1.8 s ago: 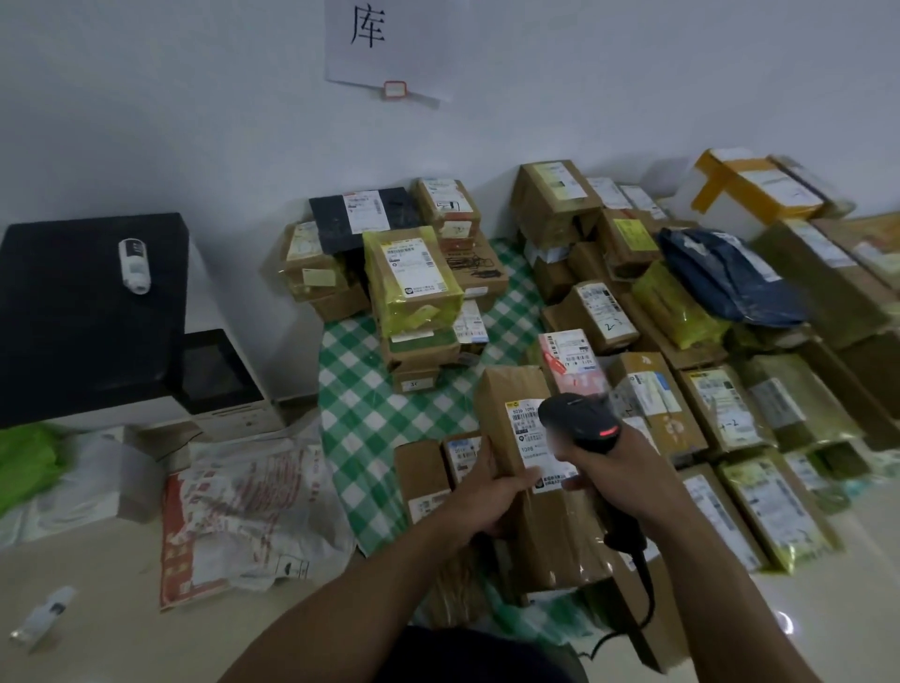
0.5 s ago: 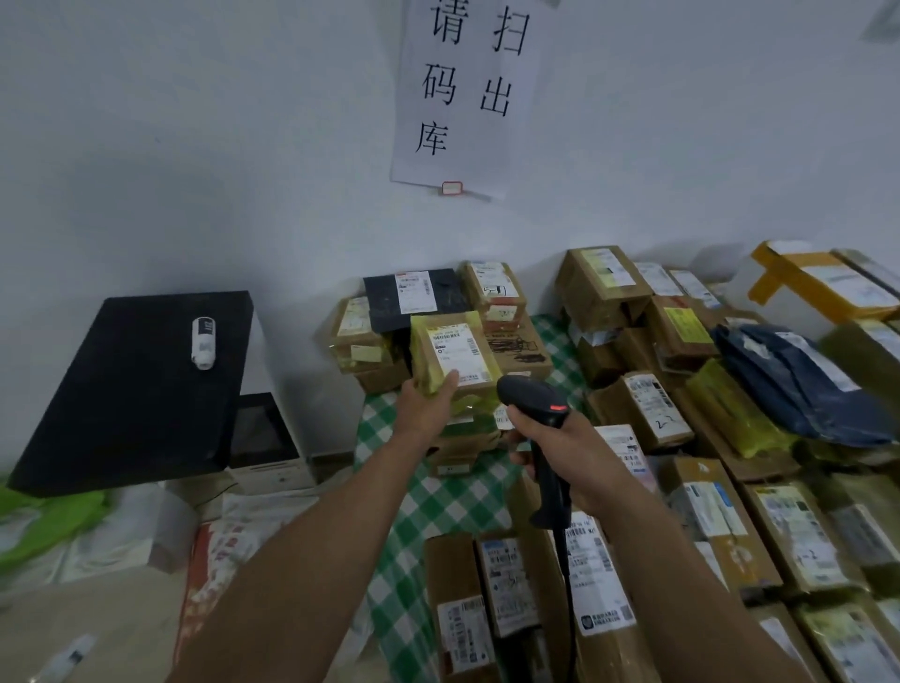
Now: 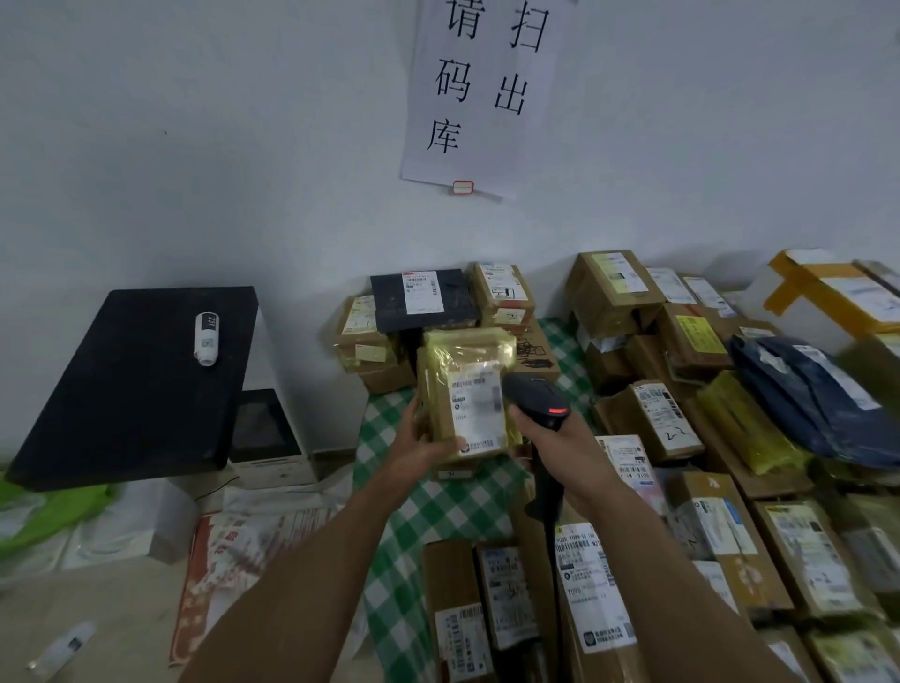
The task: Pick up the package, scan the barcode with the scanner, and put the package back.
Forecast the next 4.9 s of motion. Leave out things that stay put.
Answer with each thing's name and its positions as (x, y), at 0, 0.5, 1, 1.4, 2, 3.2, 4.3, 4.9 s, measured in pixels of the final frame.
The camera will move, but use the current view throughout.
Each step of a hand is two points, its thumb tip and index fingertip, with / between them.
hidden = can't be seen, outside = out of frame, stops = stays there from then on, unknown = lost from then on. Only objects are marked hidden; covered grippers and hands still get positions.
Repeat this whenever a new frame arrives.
black barcode scanner: (537, 408) (508, 410) (473, 439) (452, 462) (455, 461) (522, 490) (554, 446) (568, 467)
box wrapped in yellow tape: (468, 396) (450, 410) (397, 402) (375, 407) (374, 409) (489, 591) stops
green-striped box with 010 label: (432, 419) (432, 419) (432, 419) (432, 419) (432, 419) (432, 419) (443, 415) (454, 475)
left hand: (469, 450)/(431, 392) (444, 453)/(409, 404) (403, 448)/(344, 392) (385, 453)/(326, 401) (381, 456)/(323, 403) (468, 576)/(412, 518) (434, 477)/(414, 447) (439, 502)/(414, 447)
right hand: (509, 408)/(511, 396) (479, 416)/(485, 393) (439, 454)/(444, 420) (417, 477)/(416, 467) (419, 478)/(421, 452) (492, 498)/(492, 495) (523, 450)/(530, 441) (514, 499)/(531, 455)

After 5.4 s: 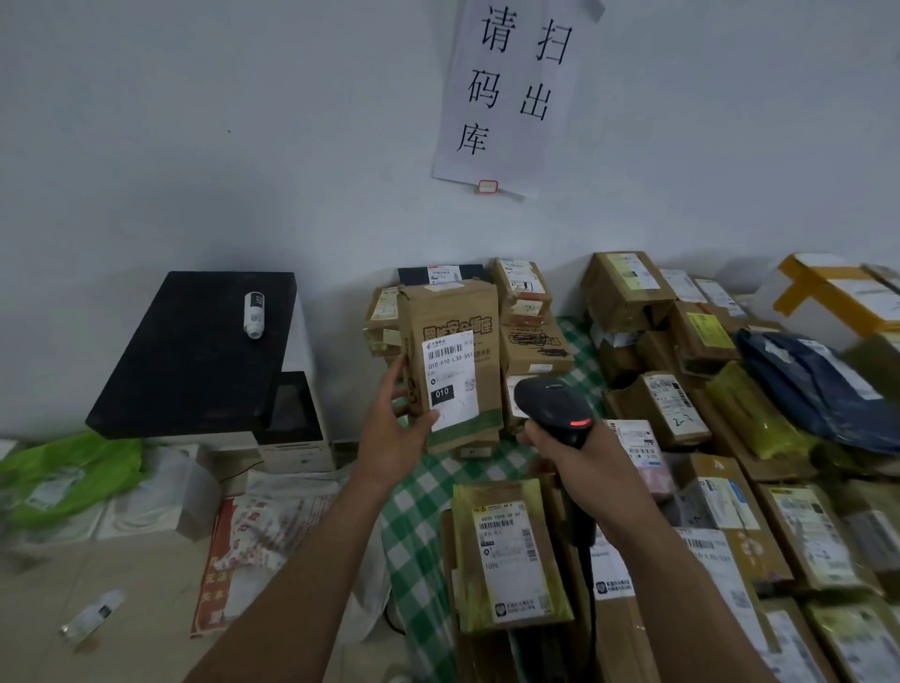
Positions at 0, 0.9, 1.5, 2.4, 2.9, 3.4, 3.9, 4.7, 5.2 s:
black barcode scanner: (555, 414) (529, 420) (615, 464) (782, 423) (689, 329) (629, 323) (631, 323) (646, 321) (664, 313)
green-striped box with 010 label: (453, 366) (449, 371) (505, 372) (677, 418) (668, 431) stops
small clear-taped brown box: (520, 287) (520, 287) (520, 287) (520, 287) (520, 287) (525, 279) (539, 289) (568, 297) (577, 301)
left hand: (437, 412)/(402, 354) (431, 420)/(405, 358) (481, 417)/(450, 354) (671, 451)/(661, 423) (568, 354)/(560, 349) (534, 277)/(507, 271) (538, 311)/(501, 289) (596, 303)/(532, 274) (586, 304)/(558, 284)
right hand: (528, 421)/(530, 404) (497, 427)/(498, 414) (587, 471)/(581, 460) (751, 417)/(745, 411) (665, 330)/(659, 324) (609, 323)/(607, 326) (612, 323)/(609, 322) (624, 319)/(623, 314) (644, 312)/(644, 304)

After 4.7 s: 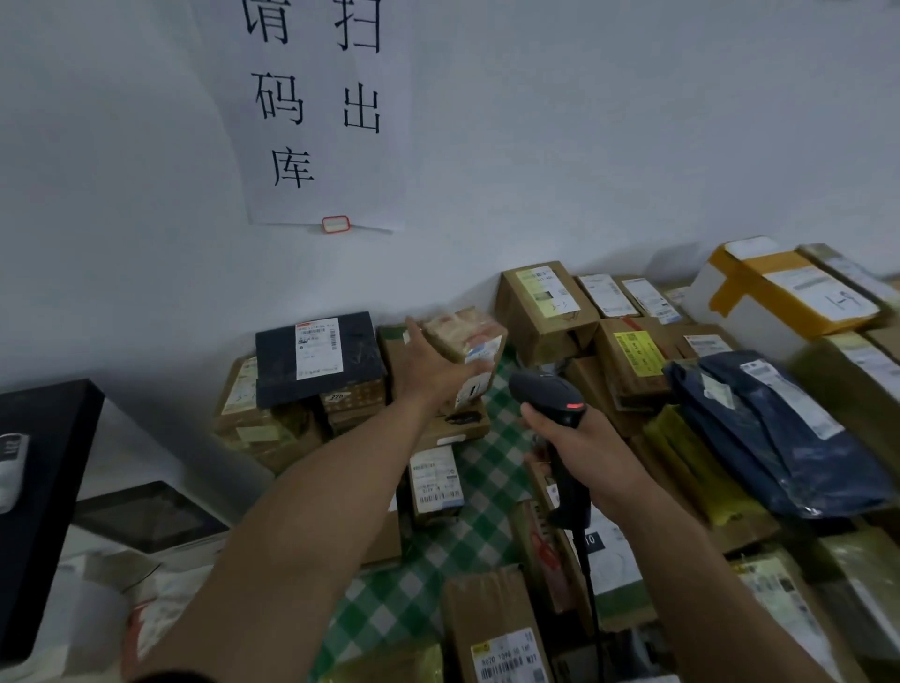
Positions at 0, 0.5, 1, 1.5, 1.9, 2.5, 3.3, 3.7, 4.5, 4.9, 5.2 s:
black barcode scanner: (550, 403) (568, 398) (561, 402) (631, 400) (710, 428) (715, 437) (560, 418) (542, 421) (565, 444) (544, 470) (539, 486)
small clear-taped brown box: (465, 352) (473, 362) (474, 366) (521, 380) (623, 381) (632, 461) (696, 506) stops
scribbled brown box marked 5-1: (453, 417) (453, 417) (453, 417) (453, 417) (453, 417) (453, 417) (440, 377) (438, 379) (470, 386) (447, 403) (444, 408)
left hand: (496, 362)/(420, 324) (482, 367)/(450, 338) (485, 375)/(445, 340) (523, 393)/(462, 326) (621, 383)/(569, 362) (647, 442)/(603, 437) (448, 409)/(409, 389) (432, 415)/(423, 408) (461, 459)/(417, 387) (444, 468)/(398, 398) (440, 472)/(395, 402)
right hand: (519, 406)/(521, 391) (542, 401)/(541, 384) (530, 408)/(531, 394) (597, 400)/(596, 391) (672, 419)/(671, 412) (679, 430)/(684, 414) (532, 424)/(532, 414) (516, 424)/(516, 414) (534, 447)/(536, 425) (509, 480)/(509, 459) (505, 497)/(501, 486)

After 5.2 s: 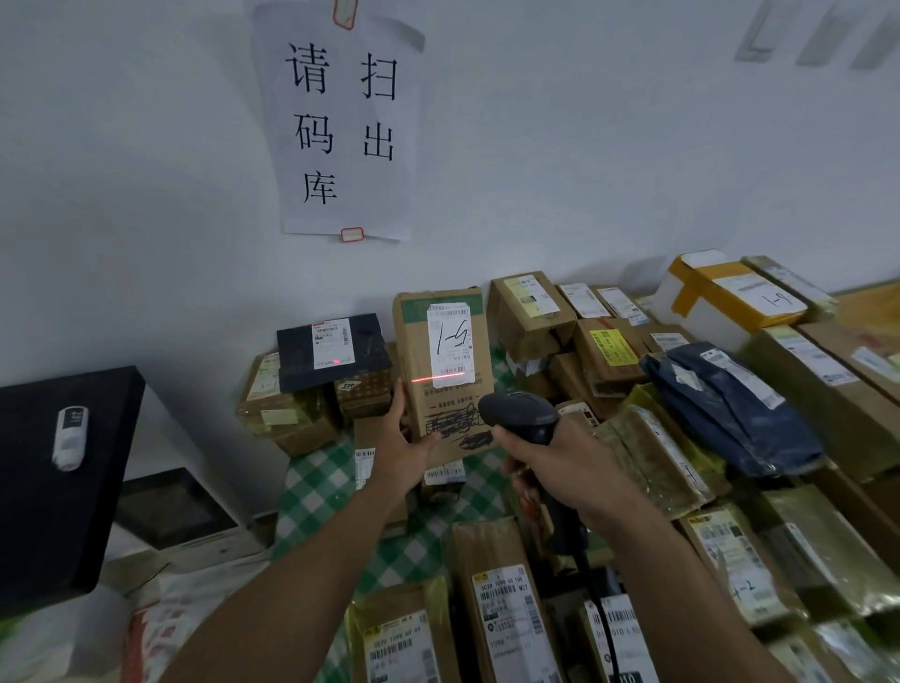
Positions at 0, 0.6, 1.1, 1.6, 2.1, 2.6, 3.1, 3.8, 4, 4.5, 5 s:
black barcode scanner: (522, 420) (519, 416) (551, 402) (543, 409) (536, 411) (531, 411) (522, 415) stops
scribbled brown box marked 5-1: (446, 375) (441, 372) (460, 343) (493, 350) (495, 345) (491, 335) stops
brown box marked 4-1: (430, 348) (430, 348) (430, 348) (430, 348) (430, 348) (430, 348) (430, 348) (430, 348) (430, 348) (439, 348) (455, 344)
left hand: (441, 438)/(403, 380) (438, 435)/(398, 382) (458, 391)/(425, 355) (490, 389)/(480, 393) (490, 397)/(488, 393) (474, 395)/(470, 388) (445, 411)/(439, 398) (470, 456)/(457, 421) (448, 423)/(433, 400) (430, 409)/(416, 396) (455, 394)/(426, 393)
right hand: (496, 429)/(493, 422) (493, 427)/(489, 410) (528, 408)/(526, 390) (522, 414)/(522, 403) (516, 416)/(514, 406) (514, 417)/(512, 415) (504, 420)/(503, 429) (499, 420)/(497, 418) stops

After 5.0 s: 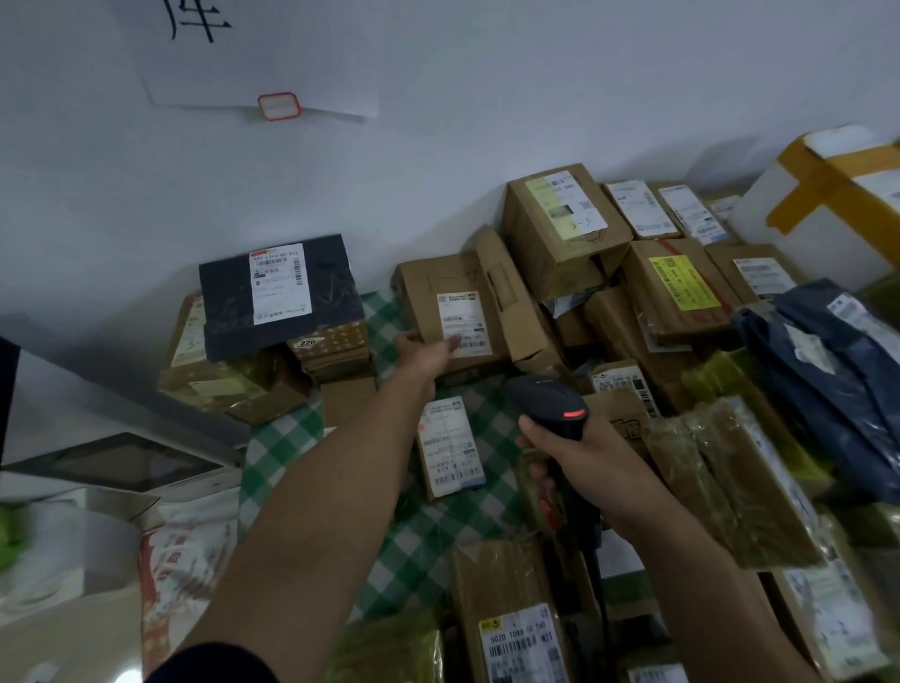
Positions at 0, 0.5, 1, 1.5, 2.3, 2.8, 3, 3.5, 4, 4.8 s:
black barcode scanner: (548, 408) (555, 405) (548, 412) (564, 443) (550, 487) (574, 448) (575, 432) (571, 410) (551, 427) (564, 461)
brown box marked 4-1: (451, 314) (462, 306) (416, 264) (401, 375) (395, 398) (447, 342) (479, 323) (495, 312) (486, 331) (486, 331)
small box covered by white label: (449, 446) (449, 446) (449, 446) (449, 446) (449, 446) (449, 446) (449, 446) (449, 446) (453, 454) (467, 501)
left hand: (456, 344)/(419, 340) (464, 340)/(427, 315) (443, 332)/(400, 277) (431, 392)/(344, 322) (421, 374)/(340, 319) (443, 350)/(381, 300) (458, 335)/(421, 297) (492, 336)/(461, 311) (480, 439)/(429, 387) (473, 476)/(450, 454)
right hand: (522, 417)/(519, 417) (529, 416)/(528, 435) (517, 422)/(515, 424) (526, 454)/(523, 434) (509, 504)/(502, 493) (534, 459)/(530, 443) (539, 442)/(537, 424) (541, 421)/(541, 414) (518, 438)/(518, 433) (531, 476)/(527, 470)

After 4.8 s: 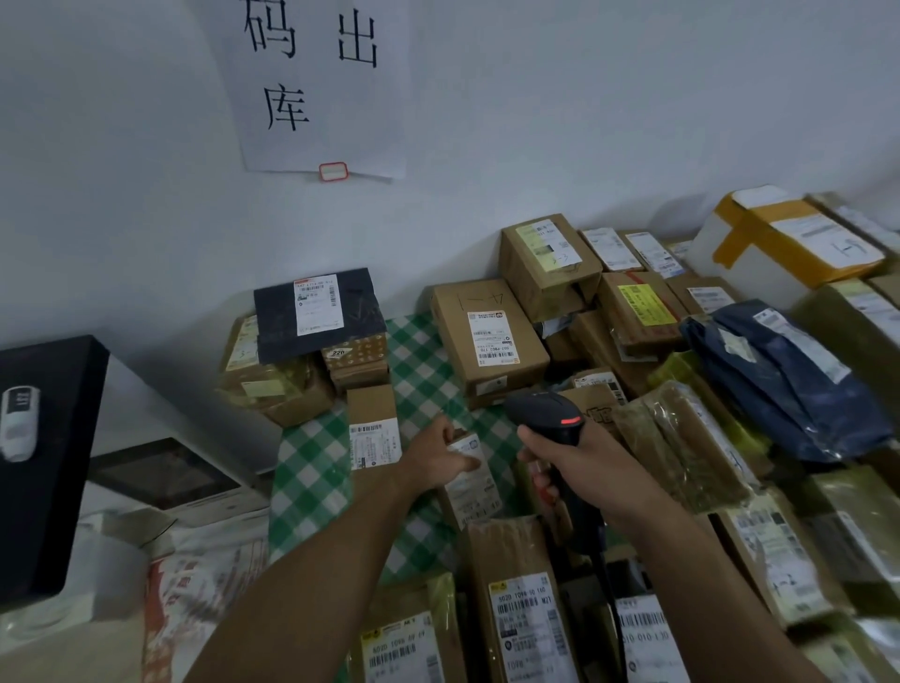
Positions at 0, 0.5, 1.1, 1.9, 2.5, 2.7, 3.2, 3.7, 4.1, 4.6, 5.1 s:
black barcode scanner: (546, 418) (546, 420) (548, 420) (565, 408) (533, 440) (531, 441) (545, 431) (559, 433) (526, 438) (496, 449) (501, 448)
small box covered by white label: (471, 483) (478, 492) (472, 476) (480, 421) (445, 418) (446, 417) (453, 424) (491, 469) (485, 481) stops
narrow brown box: (374, 438) (374, 438) (374, 438) (374, 438) (374, 438) (374, 438) (374, 438) (374, 438) (374, 438) (390, 450) (429, 439)
left hand: (476, 461)/(457, 443) (466, 492)/(489, 440) (446, 495)/(469, 436) (477, 437)/(468, 432) (461, 427)/(425, 375) (461, 428)/(428, 379) (462, 436)/(441, 390) (495, 476)/(493, 455) (441, 447)/(434, 434) (411, 476)/(367, 450) (433, 471)/(399, 419)
right hand: (521, 430)/(518, 428) (521, 430)/(519, 428) (525, 431)/(527, 448) (535, 416)/(540, 377) (497, 451)/(496, 427) (497, 454)/(495, 429) (513, 443)/(509, 425) (528, 444)/(533, 461) (498, 447)/(497, 426) (471, 462)/(471, 436) (474, 462)/(476, 441)

